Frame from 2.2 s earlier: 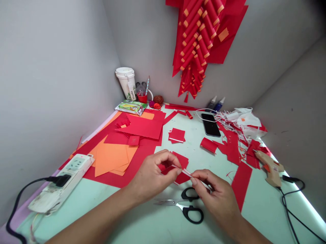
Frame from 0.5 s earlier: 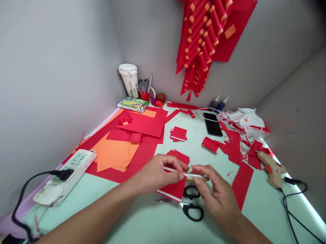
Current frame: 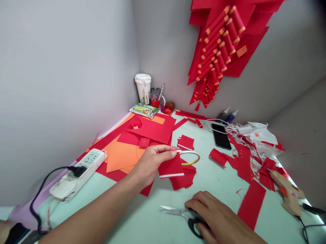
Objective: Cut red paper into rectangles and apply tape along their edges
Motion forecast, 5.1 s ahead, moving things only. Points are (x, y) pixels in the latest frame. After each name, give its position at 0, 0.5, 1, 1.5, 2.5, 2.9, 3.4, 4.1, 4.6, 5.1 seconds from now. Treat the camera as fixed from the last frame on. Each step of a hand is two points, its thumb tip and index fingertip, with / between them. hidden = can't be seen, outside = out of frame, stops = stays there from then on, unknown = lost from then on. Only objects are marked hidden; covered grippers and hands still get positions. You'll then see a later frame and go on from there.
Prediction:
black-handled scissors: (187, 216) (188, 200) (189, 184) (189, 184) (191, 185) (191, 185) (191, 185) (204, 172) (207, 169) (207, 169)
thin tape roll with yellow core: (189, 158) (181, 149) (189, 158) (192, 161) (197, 168) (197, 168) (197, 167) (196, 181) (214, 169) (203, 172)
red paper rectangle: (171, 165) (162, 160) (169, 169) (172, 171) (176, 176) (176, 177) (176, 176) (174, 179) (178, 204) (178, 212)
left hand: (179, 153)/(178, 151) (171, 146)/(170, 145) (178, 154)/(178, 153) (182, 158)/(179, 160) (187, 163)/(182, 164) (188, 163)/(182, 164) (186, 162)/(182, 163) (188, 169)/(184, 171) (191, 192)/(191, 196) (183, 172)/(178, 157)

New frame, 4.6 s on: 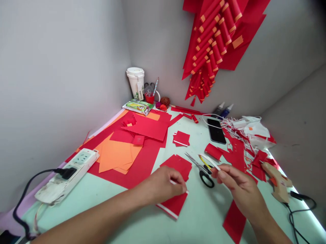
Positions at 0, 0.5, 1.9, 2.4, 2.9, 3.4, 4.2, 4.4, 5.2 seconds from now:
thin tape roll with yellow core: (209, 165) (198, 167) (197, 179) (197, 176) (195, 182) (199, 182) (201, 183) (202, 183) (199, 182)
red paper rectangle: (173, 202) (173, 210) stops
red paper rectangle: hidden (179, 165) (179, 188) (179, 191) (178, 172) stops
left hand: (186, 189)/(187, 193) (179, 169)/(174, 154) (191, 173)/(184, 175) (191, 172)/(184, 174) (182, 159)/(183, 160) (188, 168)/(190, 165) (191, 170)/(192, 170) (191, 171)/(192, 171) (186, 167)/(188, 172)
right hand: (217, 172)/(210, 174) (204, 176)/(198, 174) (198, 185)/(189, 176) (198, 185)/(193, 182) (196, 184)/(193, 185) (196, 182)/(192, 181) (196, 182)/(192, 181) (196, 182)/(193, 180) (194, 180)/(193, 181)

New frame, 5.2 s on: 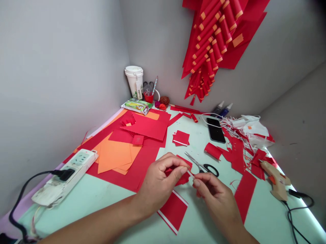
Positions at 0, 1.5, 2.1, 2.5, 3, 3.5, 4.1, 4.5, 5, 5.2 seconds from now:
thin tape roll with yellow core: (199, 182) (199, 183) (193, 183) (190, 189) stops
red paper rectangle: (180, 173) (182, 176) (179, 174) (175, 166) (182, 175) stops
left hand: (186, 168)/(188, 172) (184, 163)/(186, 165) (179, 163)/(187, 163) (176, 157)/(180, 156) (183, 161)/(188, 160) (184, 162)/(189, 161) (184, 162)/(188, 164) (181, 161)/(184, 163) (181, 164)/(186, 166) (181, 164)/(187, 166)
right hand: (194, 179)/(193, 180) (197, 181)/(197, 171) (195, 184)/(192, 185) (196, 190)/(192, 194) (196, 182)/(193, 185) (195, 182)/(192, 185) (195, 183)/(191, 186) (196, 183)/(191, 182) stops

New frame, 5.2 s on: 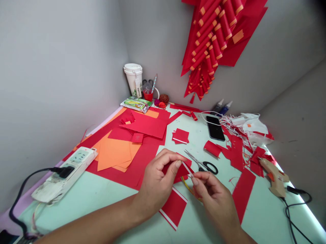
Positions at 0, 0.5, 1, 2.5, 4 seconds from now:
thin tape roll with yellow core: (191, 186) (191, 187) (192, 189) (203, 190) (185, 159)
red paper rectangle: (180, 171) (181, 172) (181, 172) (180, 189) (169, 172)
left hand: (180, 161)/(186, 163) (181, 163)/(187, 163) (179, 161)/(185, 162) (194, 187)/(191, 187) (180, 156)/(178, 158)
right hand: (193, 179)/(191, 179) (193, 178)/(193, 180) (194, 178)/(194, 180) (196, 188)/(197, 193) (206, 171)/(203, 161)

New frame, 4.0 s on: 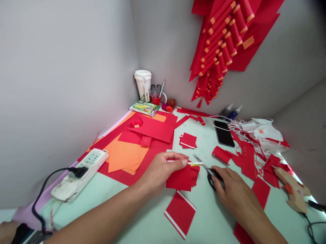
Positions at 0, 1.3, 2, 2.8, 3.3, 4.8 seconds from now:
black-handled scissors: (209, 171) (195, 186) (197, 184) (201, 183) (213, 171) (217, 170)
thin tape roll with yellow core: (196, 164) (191, 156) (195, 160) (196, 163) (194, 160) (207, 177)
red paper rectangle: (179, 176) (177, 171) (181, 175) (181, 173) (178, 170) (195, 194)
left hand: (191, 161)/(187, 163) (184, 153)/(180, 155) (187, 157)/(183, 160) (186, 155)/(184, 158) (183, 152)/(181, 155) (202, 176)/(199, 179)
right hand: (216, 177)/(212, 167) (202, 200)/(190, 185) (198, 194)/(190, 180) (208, 194)/(194, 180) (219, 178)/(216, 172) (213, 179)/(206, 175)

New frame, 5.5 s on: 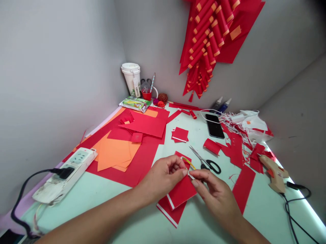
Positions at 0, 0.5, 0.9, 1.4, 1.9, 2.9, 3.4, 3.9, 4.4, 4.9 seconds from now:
thin tape roll with yellow core: (188, 165) (194, 178) (197, 182) (192, 181) (194, 183) (195, 183) (195, 182) (193, 186) (195, 187) (196, 187)
red paper rectangle: (182, 190) (176, 191) (177, 183) (179, 170) stops
left hand: (191, 170)/(186, 173) (189, 166)/(180, 169) (186, 164)/(182, 161) (182, 156)/(182, 157) (187, 163)/(189, 162) (188, 166)/(191, 163) (188, 164)/(191, 162) (184, 158)/(187, 157) (188, 162)/(191, 161) (189, 165)/(192, 162)
right hand: (194, 181)/(188, 175) (201, 178)/(192, 172) (198, 180)/(195, 183) (198, 179)/(196, 182) (198, 179)/(195, 178) (200, 178)/(195, 177) (200, 179)/(194, 176) (197, 182)/(192, 179) (198, 177)/(193, 177) (198, 178)/(194, 177)

